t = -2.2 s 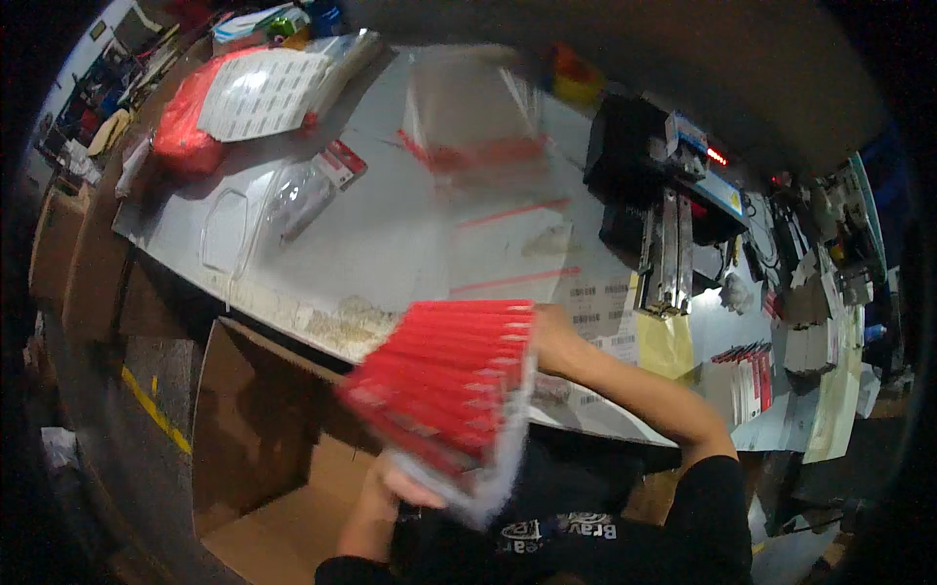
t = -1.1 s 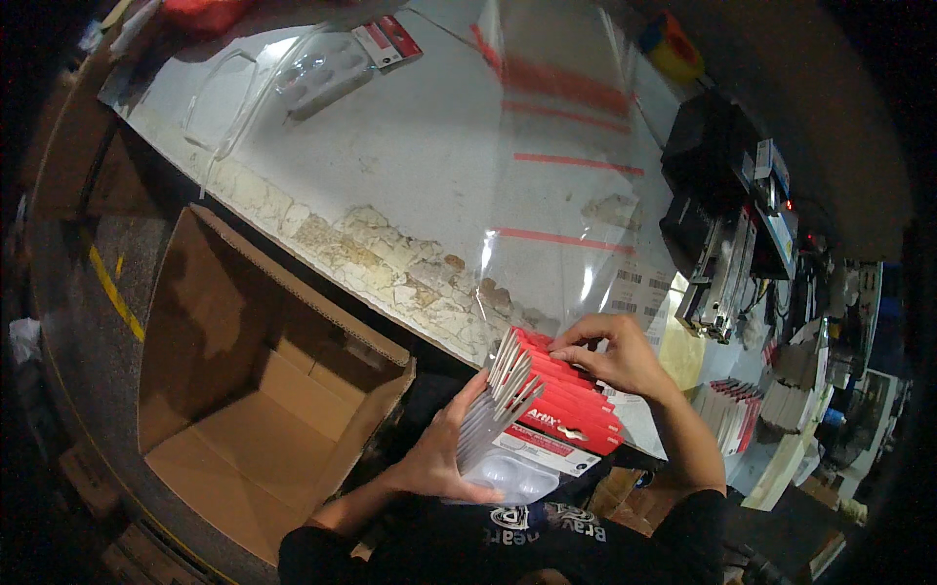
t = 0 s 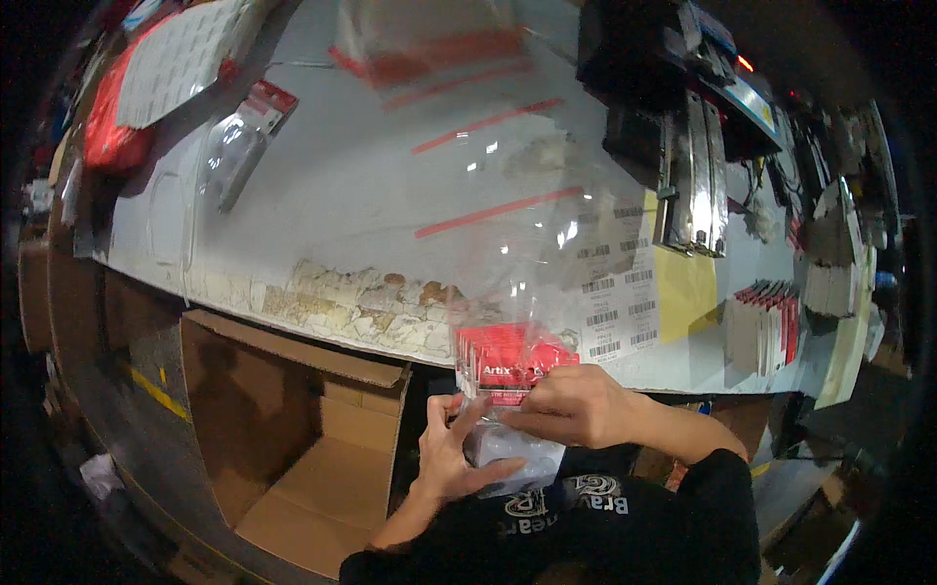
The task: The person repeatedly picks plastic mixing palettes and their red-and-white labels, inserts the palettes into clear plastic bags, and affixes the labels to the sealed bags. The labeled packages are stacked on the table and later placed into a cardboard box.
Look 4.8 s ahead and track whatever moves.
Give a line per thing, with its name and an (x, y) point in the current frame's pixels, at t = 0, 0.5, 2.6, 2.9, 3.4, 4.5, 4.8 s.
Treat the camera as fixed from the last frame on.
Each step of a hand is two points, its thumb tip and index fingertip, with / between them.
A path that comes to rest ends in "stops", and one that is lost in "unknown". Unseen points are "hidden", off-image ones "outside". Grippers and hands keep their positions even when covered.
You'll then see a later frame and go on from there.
stack of palettes with red header cards: (512, 412) (512, 417) (700, 322) (668, 296) (596, 265) (457, 262) (452, 255)
large clear plastic bag: (524, 285) (544, 300) (780, 224) (741, 188) (631, 170) (453, 215) (448, 215)
left hand: (517, 464)/(482, 392) (503, 455)/(435, 384) (642, 420)/(565, 292) (605, 391)/(528, 287) (541, 345)/(487, 276) (411, 318)/(422, 283) (388, 305)/(404, 278)
right hand: (537, 433)/(514, 421) (549, 425)/(557, 414) (703, 383)/(675, 326) (645, 375)/(621, 334) (550, 353)/(561, 282) (488, 345)/(498, 306) (475, 372)/(479, 366)

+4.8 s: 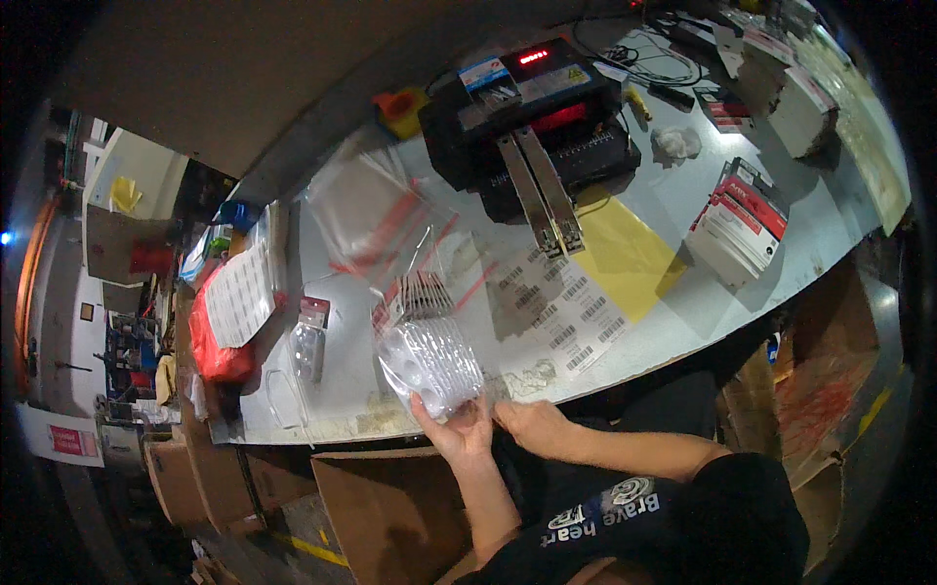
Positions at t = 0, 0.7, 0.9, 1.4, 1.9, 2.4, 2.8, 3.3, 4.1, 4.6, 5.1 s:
stack of palettes with red header cards: (427, 351) (435, 335) (443, 331) (463, 337) (463, 337) (463, 337) (463, 337) (519, 507) (568, 477) (446, 405) (419, 371)
large clear plastic bag: (427, 329) (445, 329) (457, 326) (491, 350) (487, 354) (488, 354) (487, 363) (504, 511) (565, 478) (446, 405) (425, 370)
yellow sheet of barcode stickers: (586, 285) (586, 285) (586, 285) (586, 285) (586, 285) (586, 285) (586, 285) (586, 285) (586, 285) (586, 285) (589, 333)
left hand: (410, 395)/(432, 379) (457, 364)/(468, 352) (480, 369)/(484, 356) (524, 421)/(514, 425) (513, 439)/(515, 440) (503, 444)/(499, 432) (494, 448)/(495, 446) (427, 533)/(433, 531) (532, 497)/(528, 488) (480, 437)/(435, 384) (552, 397)/(536, 408)
right hand: (506, 423)/(506, 417) (495, 409)/(460, 390) (524, 387)/(489, 372) (554, 421)/(544, 414) (528, 455)/(523, 447) (832, 326)/(831, 316) (587, 385)/(570, 390) (600, 431)/(597, 432) (598, 435)/(594, 430) (504, 449)/(487, 439) (622, 397)/(600, 378)

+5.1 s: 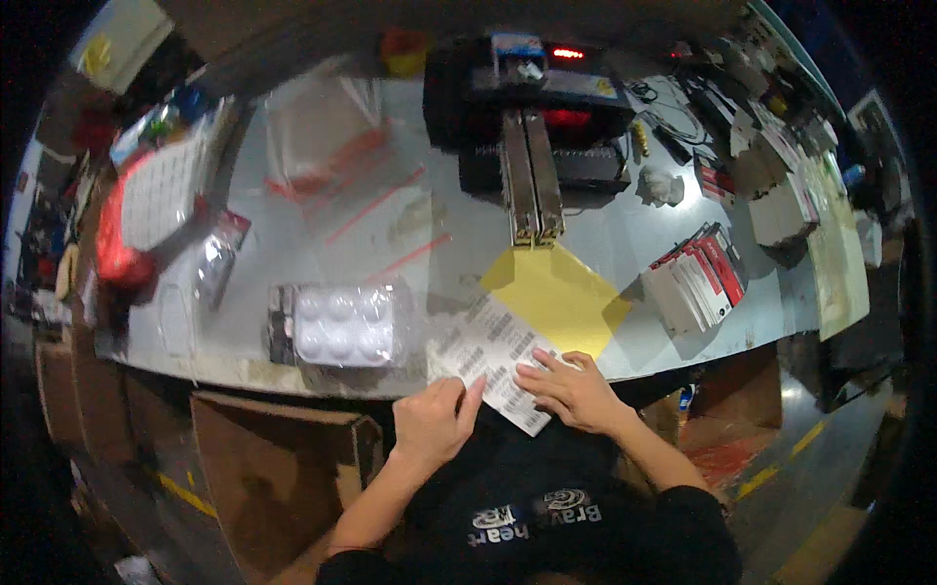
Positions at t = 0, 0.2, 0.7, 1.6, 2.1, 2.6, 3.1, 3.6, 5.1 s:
stack of palettes with red header cards: (337, 325) (337, 325) (337, 325) (337, 325) (337, 325) (337, 325) (337, 325) (331, 326) (349, 437)
large clear plastic bag: (346, 325) (346, 325) (346, 325) (346, 325) (346, 325) (346, 325) (346, 325) (336, 325) (350, 436)
yellow sheet of barcode stickers: (530, 333) (545, 350) (576, 347) (576, 348) (575, 349) (564, 305) (550, 274) stops
white barcode sticker: hidden hidden (532, 363) (535, 372) (534, 370) (537, 351) (401, 321) (354, 327) hidden
left hand: (476, 388)/(453, 397) (471, 414)/(456, 431) (529, 384)/(522, 362) (522, 367)/(523, 358) (521, 365)/(519, 352) (511, 296)/(501, 303) (487, 382)/(480, 367) (379, 372)/(355, 342) (355, 432)/(350, 453)
right hand: (539, 405)/(521, 380) (574, 422)/(571, 420) (533, 344)/(530, 331) (529, 354)/(531, 343) (530, 354)/(530, 342) (547, 355)/(547, 346) (416, 288)/(420, 277) (343, 305)/(350, 294) (348, 413)/(315, 374)

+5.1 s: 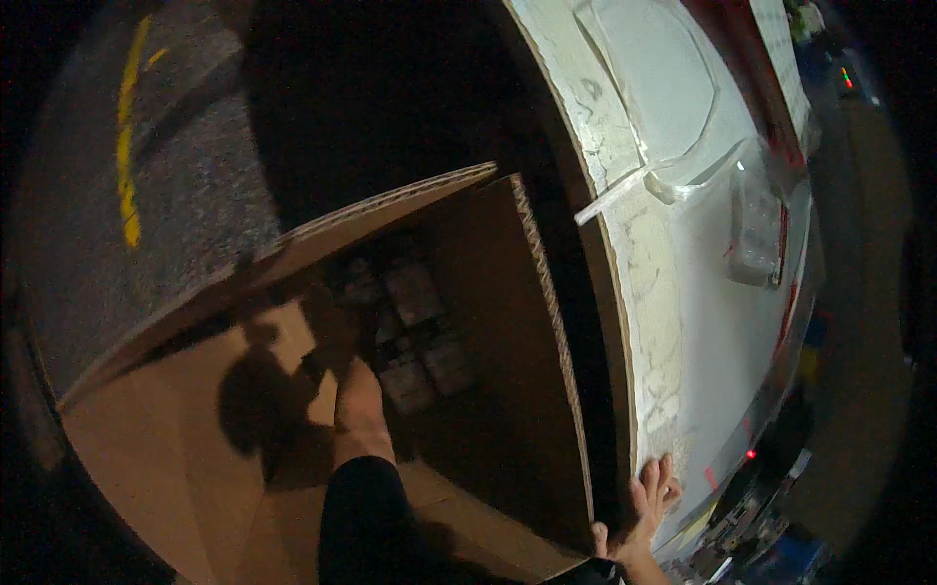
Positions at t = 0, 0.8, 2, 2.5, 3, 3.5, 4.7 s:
stack of wrapped white palettes: hidden hidden hidden (364, 563) outside (666, 576) hidden
left hand: (363, 303)/(326, 305) (563, 466)/(577, 426) outside outside outside (649, 565)/(650, 540) outside
right hand: (594, 518)/(635, 472) (599, 581)/(621, 573) (381, 568)/(365, 573) (350, 569)/(339, 576) outside (639, 584)/(641, 558) (398, 511)/(376, 515)

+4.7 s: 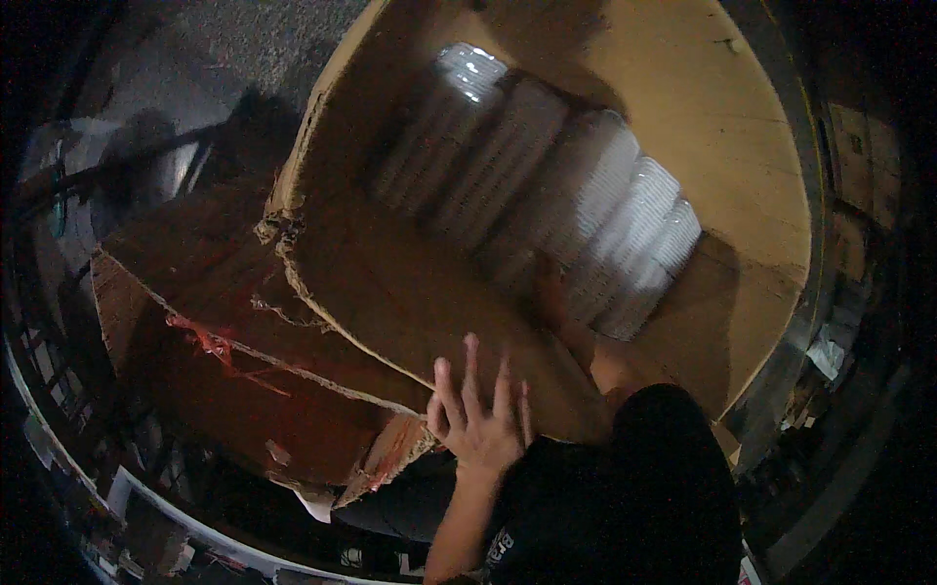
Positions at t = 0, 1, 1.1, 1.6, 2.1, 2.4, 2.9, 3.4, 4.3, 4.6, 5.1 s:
cardboard box of palettes: (542, 219) (512, 252) (441, 346) outside hidden hidden hidden hidden hidden hidden hidden
stack of wrapped white palettes: hidden hidden outside outside (442, 579) (436, 581) outside stops
red-and-white Artix header card: hidden hidden hidden hidden hidden hidden hidden hidden (288, 583) outside outside
left hand: (514, 382)/(500, 351) (512, 345)/(499, 305) (529, 361)/(508, 318) outside outside/(443, 574) outside/(437, 579) outside outside outside outside outside
right hand: (522, 284)/(546, 258) (524, 271)/(533, 220) (498, 278)/(493, 215) outside outside/(377, 582) outside outside (288, 566)/(272, 565) outside outside outside

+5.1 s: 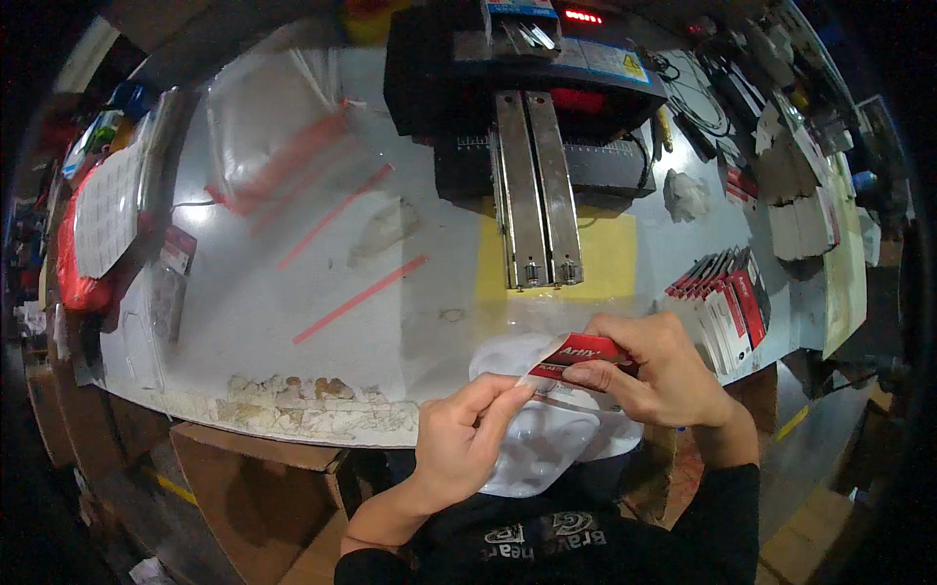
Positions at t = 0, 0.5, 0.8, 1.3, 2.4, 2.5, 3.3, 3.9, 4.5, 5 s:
wrapped white palette: (534, 446) (553, 453) (536, 441) (531, 457) (451, 462) (479, 485) (330, 404) (319, 368) stops
red-and-white Artix header card: (578, 366) (585, 375) (547, 346) (536, 352) (479, 331) (492, 361) (273, 308) (295, 290) stops
wrapped white palette: hidden hidden hidden hidden hidden hidden (433, 446) (429, 459) (515, 468) (542, 456)
wrapped white palette: hidden hidden hidden hidden hidden hidden (539, 487) (520, 413) (520, 364) (520, 364)
red-and-white Artix header card: hidden hidden hidden hidden hidden hidden hidden (750, 320) (742, 297) (750, 293)
left hand: (522, 390)/(524, 384) (518, 405)/(515, 405) (479, 376)/(481, 381) (476, 382)/(479, 394) (431, 356)/(455, 363) (429, 375)/(452, 384) (248, 343)/(263, 333) (427, 415)/(380, 387) (492, 376)/(501, 361) (518, 376)/(520, 367)
right hand: (572, 381)/(581, 358) (602, 323)/(584, 321) (594, 383)/(597, 407) (592, 386)/(590, 406) (550, 408)/(550, 349) (532, 434)/(528, 370) (557, 461)/(538, 429) (517, 385)/(545, 329) (726, 304)/(755, 263) (731, 298)/(751, 261)

